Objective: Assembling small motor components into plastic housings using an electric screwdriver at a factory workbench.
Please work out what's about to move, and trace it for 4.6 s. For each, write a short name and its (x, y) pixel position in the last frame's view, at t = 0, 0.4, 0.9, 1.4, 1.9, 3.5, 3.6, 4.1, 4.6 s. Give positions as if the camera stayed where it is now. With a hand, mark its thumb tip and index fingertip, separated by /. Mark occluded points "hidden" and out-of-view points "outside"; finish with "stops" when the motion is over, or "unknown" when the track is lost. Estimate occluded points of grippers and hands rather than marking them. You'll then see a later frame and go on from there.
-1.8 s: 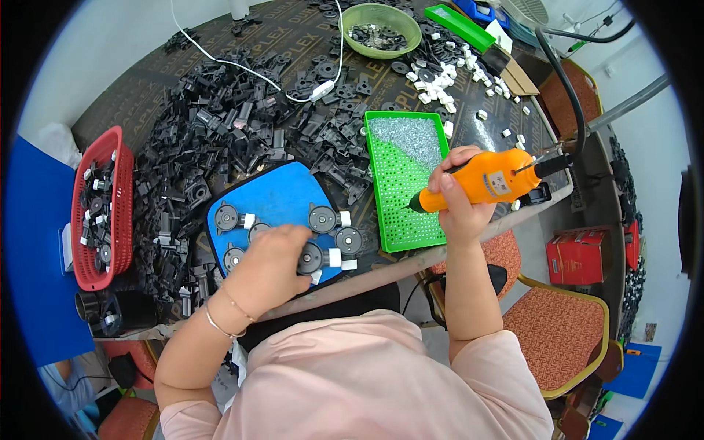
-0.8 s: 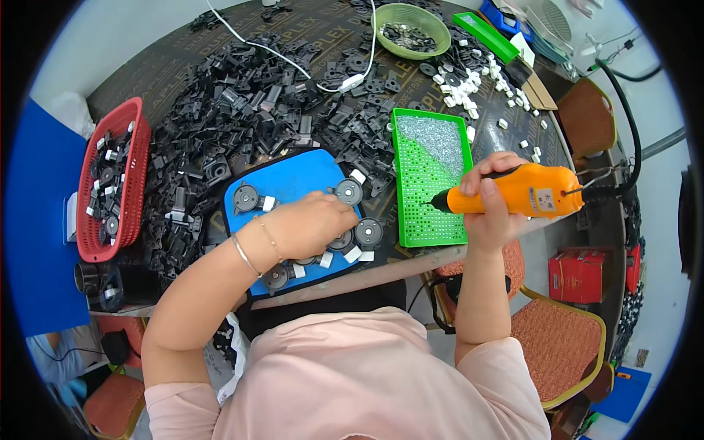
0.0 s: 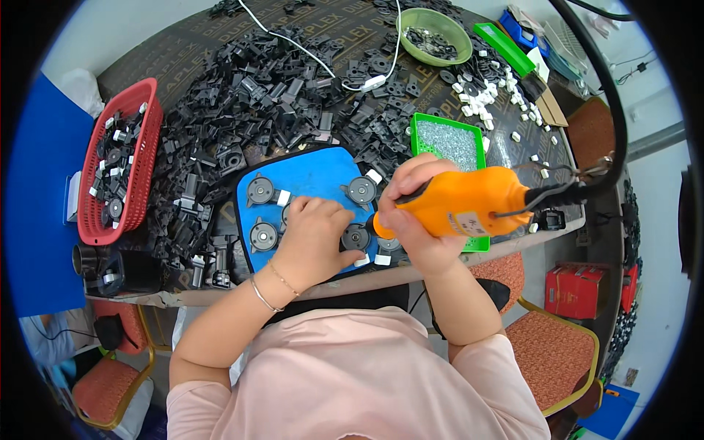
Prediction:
orange electric screwdriver: (456, 206) (461, 206) (484, 219) (471, 222) (435, 216) (524, 209) (483, 221) (424, 213) (520, 193)
left hand: (357, 258)/(354, 221) (358, 257)/(350, 230) (353, 236)/(352, 233) (364, 249)/(357, 230) (360, 251)/(352, 224) stops
right hand: (379, 212)/(402, 186) (382, 211)/(405, 189) (419, 221)/(449, 191) (406, 228)/(429, 196) (356, 227)/(375, 204) (482, 190)/(498, 174) (410, 218)/(432, 195) (348, 224)/(363, 204) (477, 182)/(492, 165)

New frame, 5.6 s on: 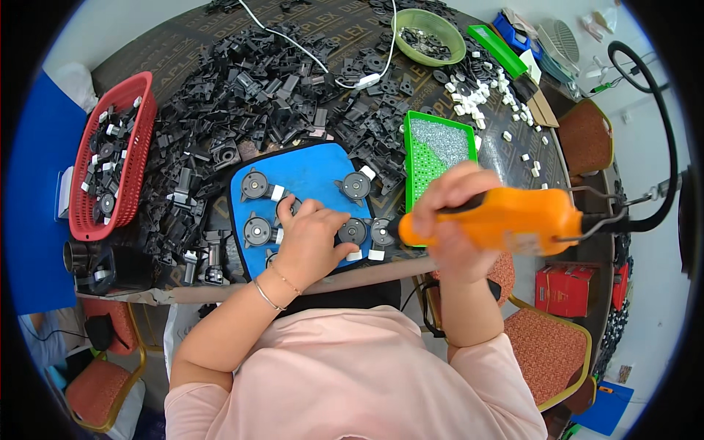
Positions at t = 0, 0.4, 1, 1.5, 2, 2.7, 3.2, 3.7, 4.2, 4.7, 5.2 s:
orange electric screwdriver: (497, 221) (452, 224) (457, 219) (432, 233) (511, 221) (504, 217) (495, 214) (495, 215) (490, 214) (509, 198) (505, 196)
round black motor assembly with white tab: hidden hidden hidden hidden hidden (326, 241) (311, 241) (309, 243) (312, 242) (322, 249) (332, 242)
left hand: (351, 250)/(345, 222) (352, 251)/(347, 222) (352, 250)/(348, 222) (350, 248)/(347, 222) (348, 260)/(344, 215) (311, 251)/(321, 251) (295, 266)/(302, 252) (312, 261)/(306, 233) (317, 261)/(307, 230) (323, 266)/(322, 234) (326, 262)/(336, 229)
right hand: (434, 218)/(453, 196) (374, 233)/(394, 209) (398, 221)/(415, 201) (357, 237)/(375, 220) (472, 233)/(481, 191) (479, 220)/(487, 189) (470, 217)/(478, 186) (470, 218)/(478, 187) (461, 218)/(472, 185) (473, 184)/(492, 171) (471, 182)/(489, 171)

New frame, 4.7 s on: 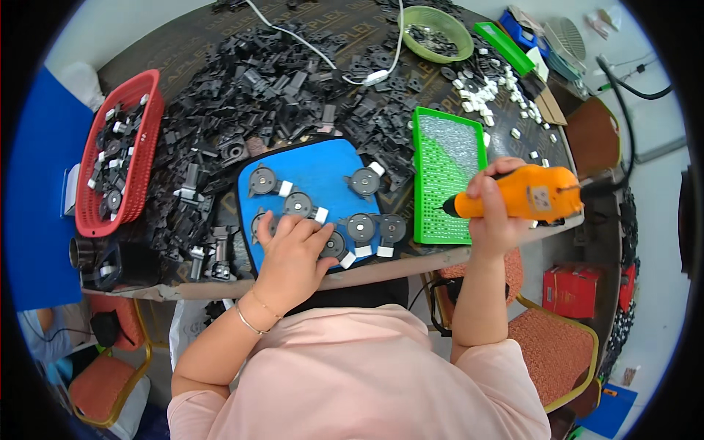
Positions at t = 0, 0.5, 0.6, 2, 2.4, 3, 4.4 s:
orange electric screwdriver: (519, 195) (516, 193) (515, 193) (445, 199) (519, 190) (510, 183) (424, 240)
round black motor assembly with white tab: (331, 245) (342, 238) (341, 237) (346, 240) (341, 239) (341, 239) (347, 236)
left hand: (332, 262)/(332, 230) (335, 258)/(345, 225) stops
right hand: (484, 180)/(503, 166) (481, 178)/(499, 167) (481, 178)/(499, 167) (362, 211)/(381, 187) (481, 178)/(498, 163) (472, 172)/(488, 160) (343, 256)/(363, 227)

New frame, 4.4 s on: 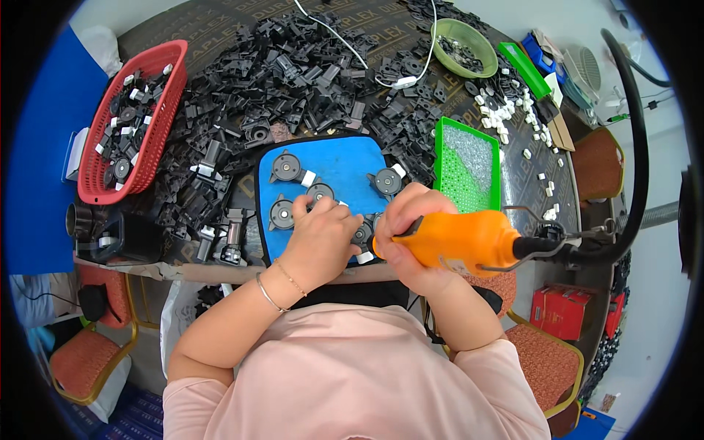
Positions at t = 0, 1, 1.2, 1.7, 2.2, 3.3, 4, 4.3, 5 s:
orange electric screwdriver: (451, 241) (527, 212) (526, 212) (515, 229) (435, 213) (544, 220) (537, 215) (535, 215) (557, 224)
round black motor assembly with white tab: (362, 233) (358, 235) (357, 236) (359, 236) (357, 237) (386, 219) stops
round black motor assembly with white tab: (320, 196) (320, 196) (320, 196) (320, 196) (320, 196) (321, 194) (342, 217) (359, 242) (359, 237)
left hand: (351, 249)/(356, 224) (347, 251)/(354, 225) (346, 251)/(354, 224) (349, 252)/(358, 222) (350, 247)/(352, 228) (344, 225)/(320, 167) (342, 249)/(345, 184) (350, 271)/(371, 207) (349, 269)/(363, 203)
right hand: (372, 250)/(395, 224) (496, 198)/(512, 189) (495, 199)/(510, 191) (461, 228)/(477, 202) (356, 221)/(374, 203) (533, 210)/(542, 192) (509, 197)/(526, 191) (508, 196)/(525, 191) (534, 204)/(547, 194)

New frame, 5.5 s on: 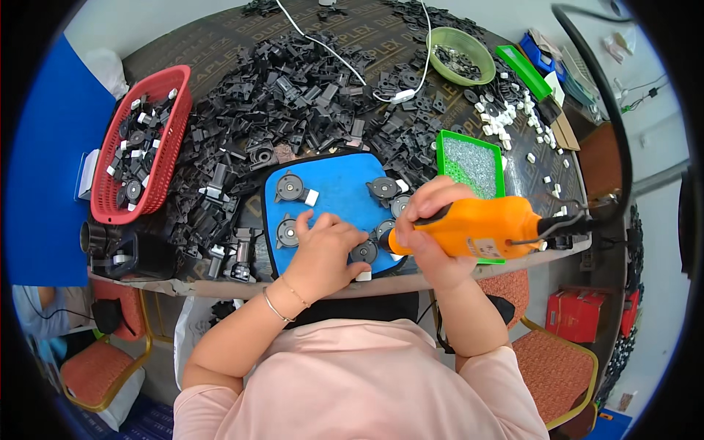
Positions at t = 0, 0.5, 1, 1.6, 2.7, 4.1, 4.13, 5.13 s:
orange electric screwdriver: (470, 229) (446, 235) (535, 211) (532, 218) (424, 232) (538, 218) (540, 220) (437, 265)
right hand: (399, 229)/(420, 211) (372, 246)/(388, 224) (504, 204)/(517, 191) (502, 206)/(514, 197) (352, 244)/(360, 226) (505, 208)/(521, 199) (511, 208)/(525, 199) (364, 270)/(375, 253)

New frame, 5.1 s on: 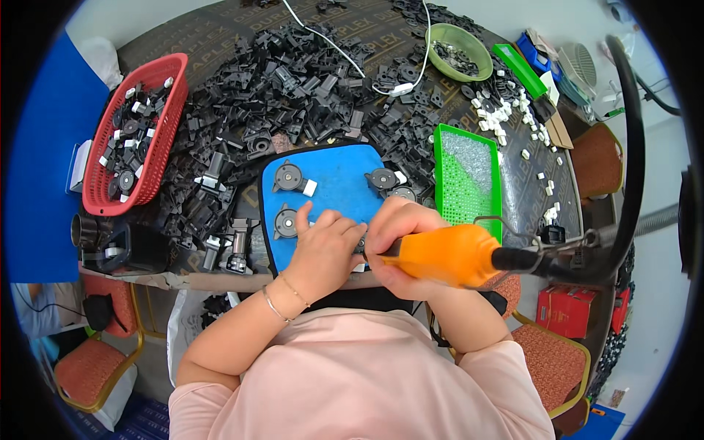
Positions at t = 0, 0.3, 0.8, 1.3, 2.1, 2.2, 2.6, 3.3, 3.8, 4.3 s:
orange electric screwdriver: (440, 255) (543, 220) (548, 230) (542, 220) (535, 218) (534, 218) (556, 229) (464, 222) (553, 211) (536, 204)
round black motor assembly with white tab: (360, 245) (358, 240) (367, 177) stops
round black motor assembly with white tab: (288, 177) (288, 177) (288, 177) (306, 185) (372, 239) stops
left hand: (358, 260)/(364, 229) (355, 255)/(357, 227) (363, 203)/(345, 160) (320, 212)/(302, 149) (368, 272)/(380, 211) (368, 273)/(380, 212) (371, 270)/(374, 217) (373, 259)/(370, 232) stops
right hand: (366, 260)/(378, 243) (521, 237)/(526, 200) (538, 223)/(545, 206) (518, 206)/(534, 195) (507, 202)/(523, 194) (507, 202)/(522, 195) (531, 215)/(542, 204) (391, 228)/(408, 211) (522, 210)/(537, 194) (507, 188)/(522, 181)

